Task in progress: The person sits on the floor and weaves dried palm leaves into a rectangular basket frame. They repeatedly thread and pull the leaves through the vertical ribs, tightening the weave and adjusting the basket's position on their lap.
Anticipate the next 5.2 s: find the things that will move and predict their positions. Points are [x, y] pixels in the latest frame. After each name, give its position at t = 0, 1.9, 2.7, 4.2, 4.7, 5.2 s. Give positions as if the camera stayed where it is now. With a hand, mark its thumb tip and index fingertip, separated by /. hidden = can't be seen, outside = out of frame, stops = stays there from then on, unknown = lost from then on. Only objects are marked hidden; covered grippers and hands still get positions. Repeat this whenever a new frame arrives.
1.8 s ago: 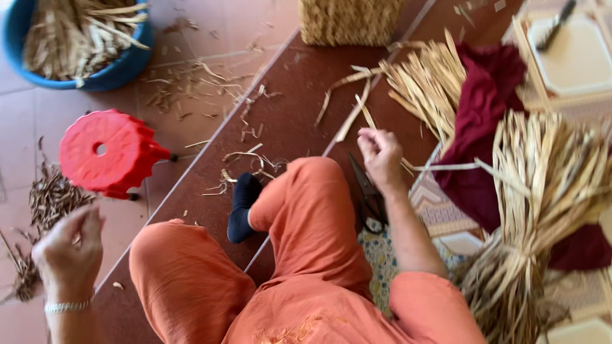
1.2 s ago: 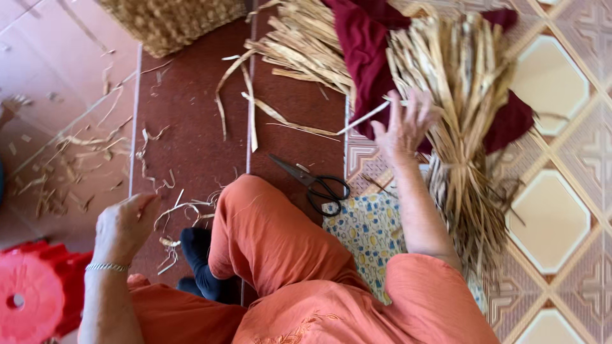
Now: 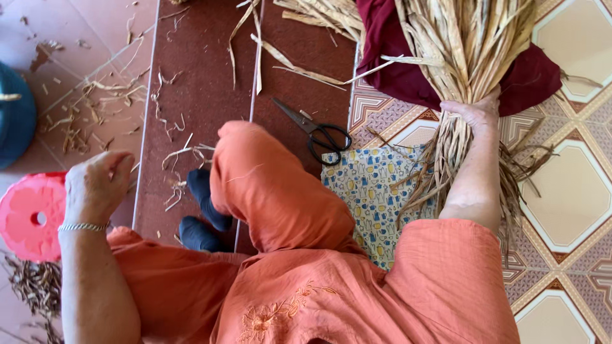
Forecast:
tied bundle of dried leaves: [464, 91] hidden [371, 67] [290, 46] stops
maroon cloth: [421, 62] [421, 62] [421, 62] outside outside outside
left hand: [132, 157]/[129, 158] [231, 120]/[226, 119] [348, 103]/[370, 54] outside outside outside

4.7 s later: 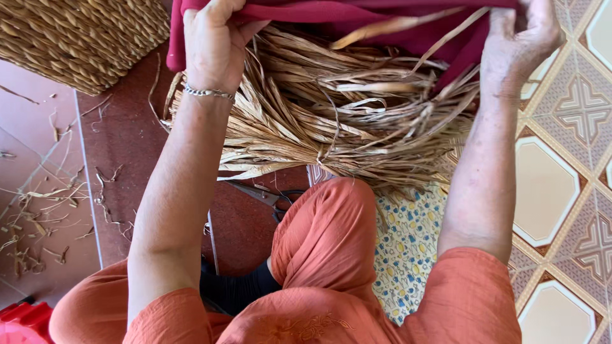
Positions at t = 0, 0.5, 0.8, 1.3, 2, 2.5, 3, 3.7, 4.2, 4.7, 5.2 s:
maroon cloth: [363, 21] [378, 57] [354, 68] [349, 121] [343, 85] [352, 55] [341, 39] stops
black-handled scissors: [271, 199] [271, 199] [271, 199] [271, 199] [271, 199] [271, 199] [271, 199] [323, 167] [321, 159] stops
loose dried leaf strands: [158, 91] [158, 91] [158, 91] [158, 91] [158, 91] [158, 91] [158, 91] [158, 91] [165, 106] [99, 137] [29, 175]
left hand: outside [257, 68]/[261, 34] [225, 65]/[232, 47] [243, 161]/[239, 149] [300, 165]/[290, 141] [292, 154]/[288, 148] [51, 223]/[49, 208] [34, 269]/[34, 257] [34, 280]/[31, 266] [42, 247]/[40, 236] outside

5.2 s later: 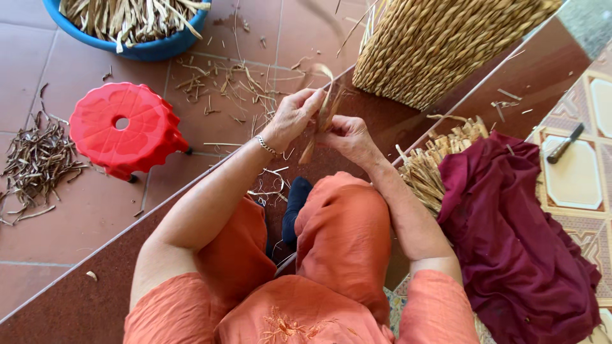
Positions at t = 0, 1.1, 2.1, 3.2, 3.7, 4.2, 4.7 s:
partly woven rectangular basket: [440, 48] [440, 48] [440, 48] [450, 107] [415, 130] [392, 144] [396, 148]
loose dried leaf strands: [325, 105] [359, 108] [295, 123] [359, 115] [312, 142] [313, 166] [320, 172]
left hand: [325, 90]/[330, 90] [333, 137]/[348, 122] [298, 84]/[305, 89] [390, 135]/[393, 131] [320, 172]/[326, 170] [272, 125]/[278, 110] [331, 137]/[329, 128]
right hand: [318, 136]/[314, 130] [374, 84]/[369, 74] [346, 78]/[353, 58] [489, 131]/[518, 133] [470, 119]/[503, 115] [459, 141]/[476, 138] [366, 137]/[364, 128]

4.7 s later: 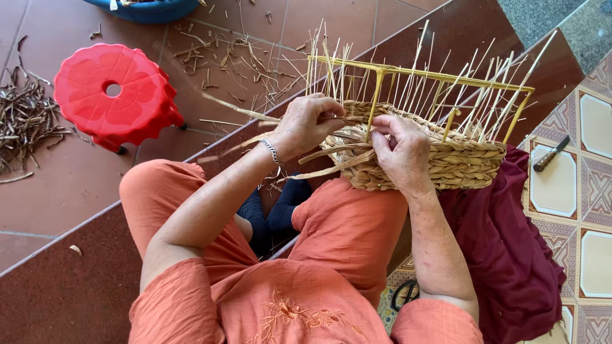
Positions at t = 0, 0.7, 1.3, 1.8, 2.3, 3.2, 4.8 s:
partly woven rectangular basket: [416, 143] [410, 143] [409, 144] [414, 142] [413, 133] hidden [389, 100]
loose dried leaf strands: [330, 161] [344, 162] [346, 163] [343, 144] [334, 129] hidden hidden
left hand: [341, 125]/[339, 116] [360, 141]/[359, 136] [359, 184]/[343, 163] [335, 138]/[331, 133] [300, 103]/[296, 84] [232, 77]/[225, 68] unknown
right hand: [377, 129]/[376, 119] [377, 133]/[377, 136] [371, 144]/[379, 128] [370, 141]/[373, 130] [380, 117]/[381, 120] unknown

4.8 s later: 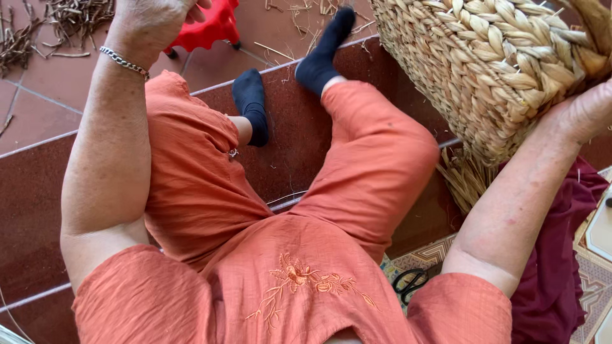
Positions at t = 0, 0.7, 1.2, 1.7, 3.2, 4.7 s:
partly woven rectangular basket: [483, 67] [459, 49] [440, 34] [366, 46] [311, 110] [310, 111]

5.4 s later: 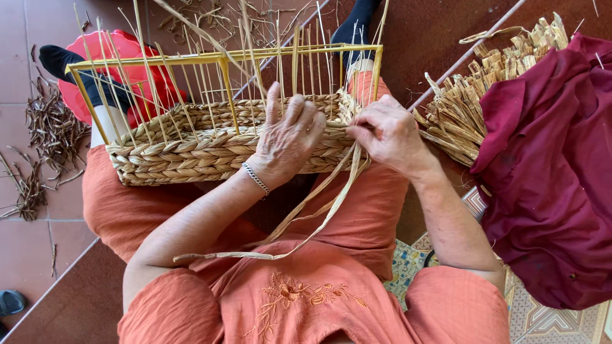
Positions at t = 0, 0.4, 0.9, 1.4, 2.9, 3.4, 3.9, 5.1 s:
partly woven rectangular basket: [234, 139] [233, 138] [233, 139] [236, 139] [230, 137] [230, 134] [235, 135] [248, 144]
left hand: [313, 133]/[319, 111] [285, 170]/[282, 160] [333, 205]/[349, 194] [309, 129]/[316, 99] [294, 161]/[293, 152] [301, 152]/[308, 137] [311, 122]/[311, 125] [251, 146]/[244, 146]
right hand: [351, 130]/[356, 124] [348, 115]/[357, 116] [347, 115]/[342, 111] [352, 126]/[349, 116] [332, 120]/[321, 113] [330, 124]/[329, 114] [326, 116]/[324, 109] [440, 142]/[444, 140]

